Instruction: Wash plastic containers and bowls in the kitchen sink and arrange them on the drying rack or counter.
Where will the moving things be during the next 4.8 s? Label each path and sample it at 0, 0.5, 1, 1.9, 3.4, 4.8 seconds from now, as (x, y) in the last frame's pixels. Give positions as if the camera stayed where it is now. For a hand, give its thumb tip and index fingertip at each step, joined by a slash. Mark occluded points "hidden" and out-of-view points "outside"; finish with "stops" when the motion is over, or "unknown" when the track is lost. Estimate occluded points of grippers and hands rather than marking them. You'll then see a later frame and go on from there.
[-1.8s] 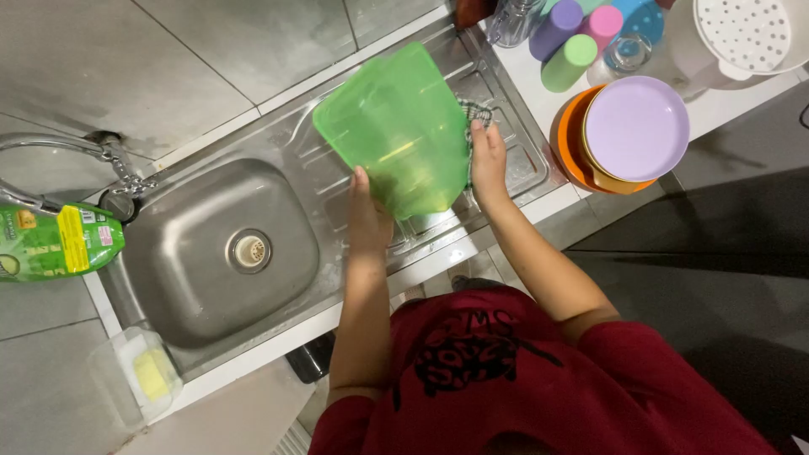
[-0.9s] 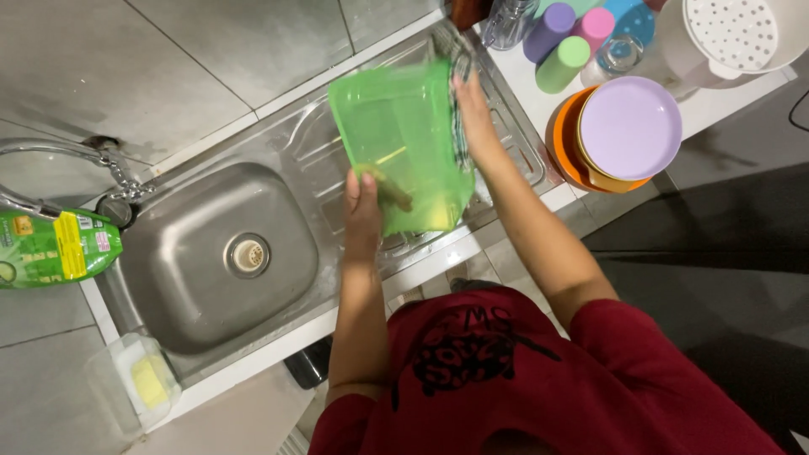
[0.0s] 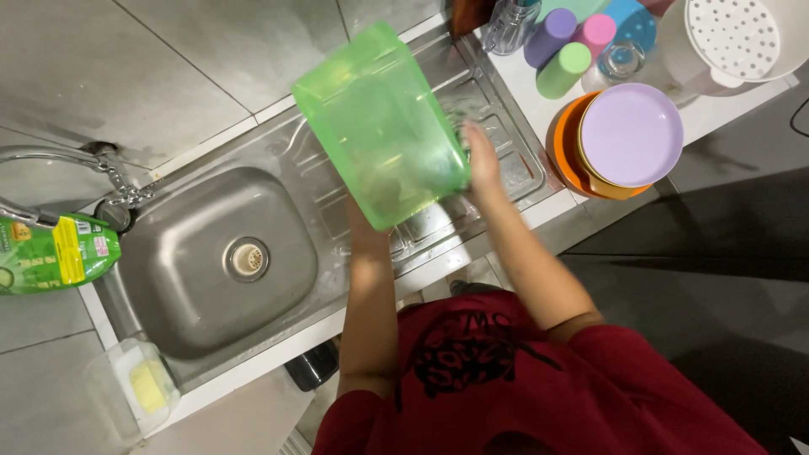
translucent green rectangular plastic container: (382, 124) (443, 112) (433, 145) (468, 134) (454, 87) (430, 111)
checkered dish cloth: (458, 145) (467, 162) (448, 202) (396, 140) (406, 143) (419, 158)
left hand: (339, 159)/(364, 139) (339, 143)/(354, 128) (375, 157)/(358, 127) (406, 168)/(371, 112) (341, 164)/(365, 112) (400, 156)/(381, 122)
right hand: (475, 121)/(466, 122) (461, 171)/(455, 151) (477, 217)/(447, 194) (402, 146)/(392, 113) (435, 178)/(413, 149) (420, 174)/(415, 161)

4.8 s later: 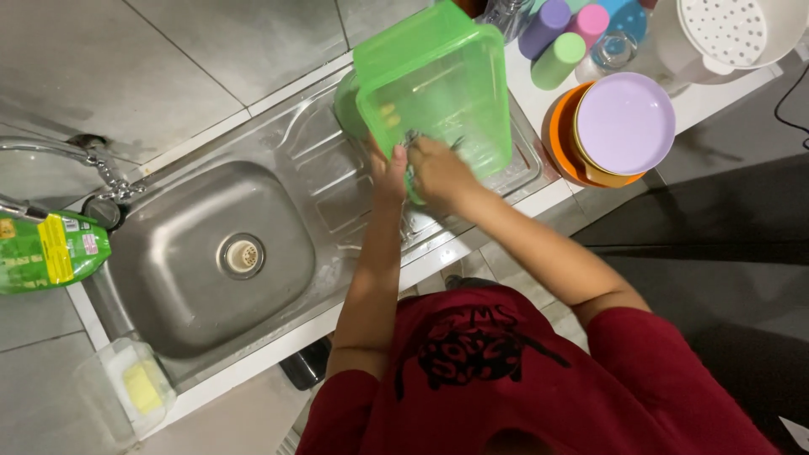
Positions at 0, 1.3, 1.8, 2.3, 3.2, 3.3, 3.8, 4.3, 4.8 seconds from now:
translucent green rectangular plastic container: (432, 101) (448, 103) (454, 104) (452, 80) (430, 83) (452, 101) (419, 98) (470, 138) (474, 100)
checkered dish cloth: (420, 149) (407, 161) (400, 140) (391, 155) (420, 165) (418, 136) (428, 136) (419, 109) (447, 107)
left hand: (401, 147)/(382, 112) (391, 130)/(360, 98) (393, 139)/(357, 98) (373, 142)/(376, 120) (407, 138)/(380, 106) (417, 150)/(402, 121) (391, 152)/(376, 108) (415, 161)/(404, 135) (437, 176)/(401, 131)
right hand: (421, 166)/(416, 153) (412, 182)/(392, 154) (400, 150)/(388, 134) (399, 194)/(378, 133) (418, 175)/(406, 153) (421, 142)/(415, 113) (442, 156)/(436, 140) (425, 115)/(411, 123) (450, 130)/(450, 114)

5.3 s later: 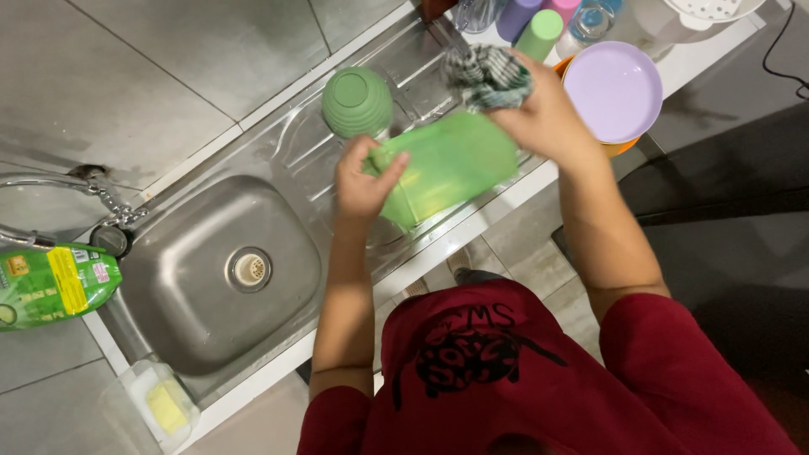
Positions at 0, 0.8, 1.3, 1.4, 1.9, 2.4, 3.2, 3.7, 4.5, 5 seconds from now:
translucent green rectangular plastic container: (445, 167) (413, 123) (432, 145) (422, 127) (415, 131) (394, 137) (431, 161) (560, 146) (622, 100) (616, 108)
checkered dish cloth: (487, 78) (415, 122) (471, 66) (487, 62) (480, 118) (406, 129) (451, 171) (620, 203) (751, 168) outside
left hand: (411, 163)/(389, 155) (360, 154)/(357, 175) (340, 153)/(358, 140) (338, 154)/(362, 138) (356, 152)/(378, 131) (372, 157)/(391, 145) (357, 166)/(391, 153) (592, 228)/(590, 212) (714, 158)/(721, 151) (731, 160)/(734, 116)
right hand: (480, 108)/(476, 72) (436, 145)/(397, 102) (497, 78)/(483, 84) (506, 75)/(490, 78) (471, 145)/(471, 122) (412, 162)/(393, 141) (460, 221)/(438, 179) (635, 200)/(625, 194) (764, 160)/(745, 155) outside

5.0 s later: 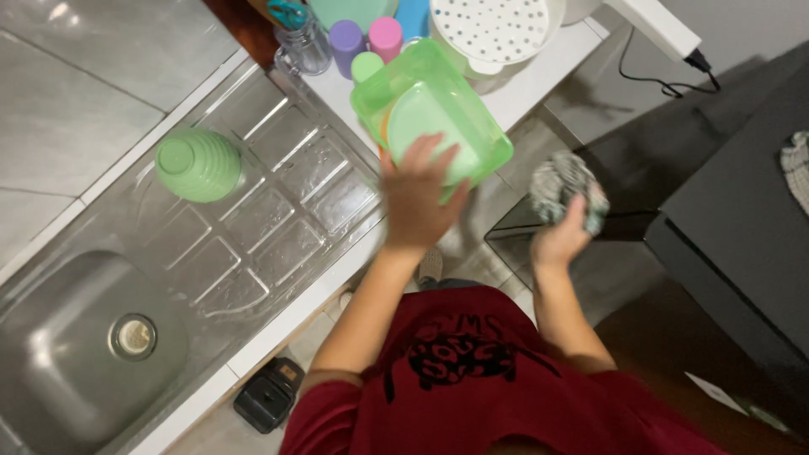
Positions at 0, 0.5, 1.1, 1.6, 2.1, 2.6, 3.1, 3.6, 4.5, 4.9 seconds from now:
checkered dish cloth: (566, 190) (250, 208) (222, 152) (119, 218) (151, 260) (232, 173) (221, 178) (145, 212) (182, 205) (183, 164)
green ribbed bowl: (198, 164) (198, 164) (184, 157) (158, 178) (188, 222) (170, 226) (171, 216) (108, 236) (121, 243) (169, 219)
left hand: (468, 182)/(454, 145) (236, 216)/(209, 203) (162, 176)/(175, 171) (181, 226)/(161, 207) (204, 267)/(204, 258) (143, 288)/(125, 264) (166, 262)/(154, 235) (120, 262)/(108, 238) (104, 279)/(99, 247) (138, 264)/(138, 228)
right hand: (579, 198)/(585, 179) (248, 189)/(237, 175) (209, 146)/(215, 132) (148, 242)/(105, 235) (147, 279)/(149, 274) (237, 175)/(228, 178) (210, 162)/(201, 170) (171, 229)/(144, 200) (174, 204)/(154, 190) (182, 155)/(174, 164)

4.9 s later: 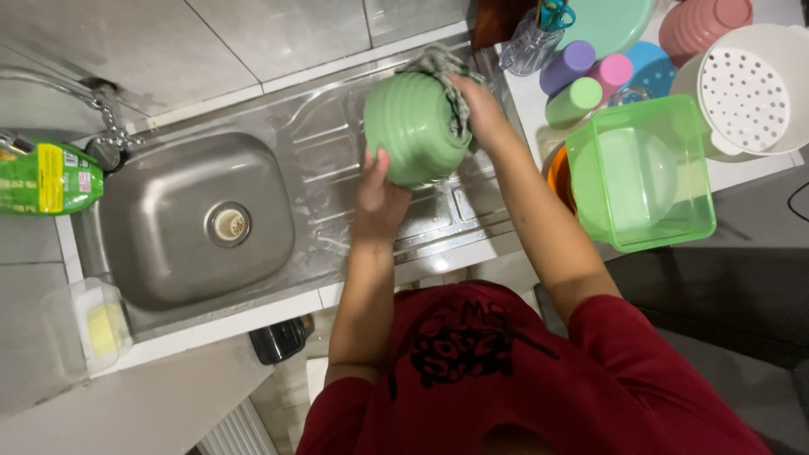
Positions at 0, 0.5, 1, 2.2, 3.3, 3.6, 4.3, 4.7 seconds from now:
checkered dish cloth: (445, 86) (395, 138) (466, 110) (426, 115) (425, 147) (416, 175) (470, 192) (556, 141)
green ribbed bowl: (416, 128) (402, 103) (408, 134) (450, 132) (434, 121) (450, 124) (515, 161) (605, 143)
left hand: (391, 152)/(398, 122) (381, 146)/(386, 113) (350, 157)/(373, 135) (411, 133)/(401, 113) (392, 109)/(396, 80) (392, 126)/(403, 107) (465, 145)/(470, 140) (551, 143)/(558, 113)
right hand: (456, 76)/(433, 82) (376, 175)/(362, 153) (467, 98)/(444, 89) (423, 129)/(427, 105) (436, 176)/(427, 136) (430, 184)/(413, 153) (473, 207)/(470, 165) (551, 159)/(586, 111)

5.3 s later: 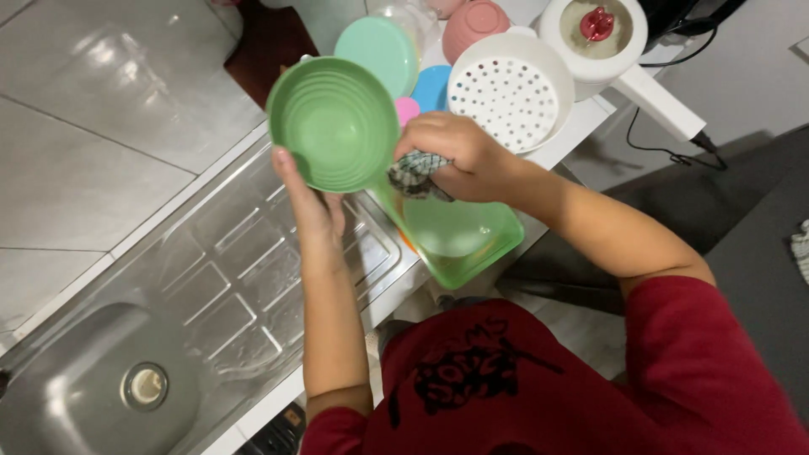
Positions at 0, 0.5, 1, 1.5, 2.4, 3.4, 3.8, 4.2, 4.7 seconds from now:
checkered dish cloth: (418, 173) (454, 162) (500, 92) outside outside (522, 188) (517, 188) (521, 169) (528, 99)
green ribbed bowl: (332, 124) (357, 112) (425, 29) outside outside stops
white electric pot with handle and lid: (593, 35) (593, 35) (593, 35) (593, 35) (593, 35) (590, 27) (589, 5) outside outside
left hand: (277, 150)/(286, 131) (290, 166)/(287, 120) (422, 86)/(334, 24) (497, 76)/(481, 34) (530, 50)/outside (524, 199)/(532, 173) (517, 198)/(519, 170) (519, 178)/(517, 142) (507, 113)/(501, 76)
right hand: (430, 170)/(396, 157) (421, 143)/(406, 124) (473, 87)/outside outside outside (598, 109)/(628, 108) (592, 89)/(623, 87) (596, 61)/(633, 41) (523, 149)/(521, 104)

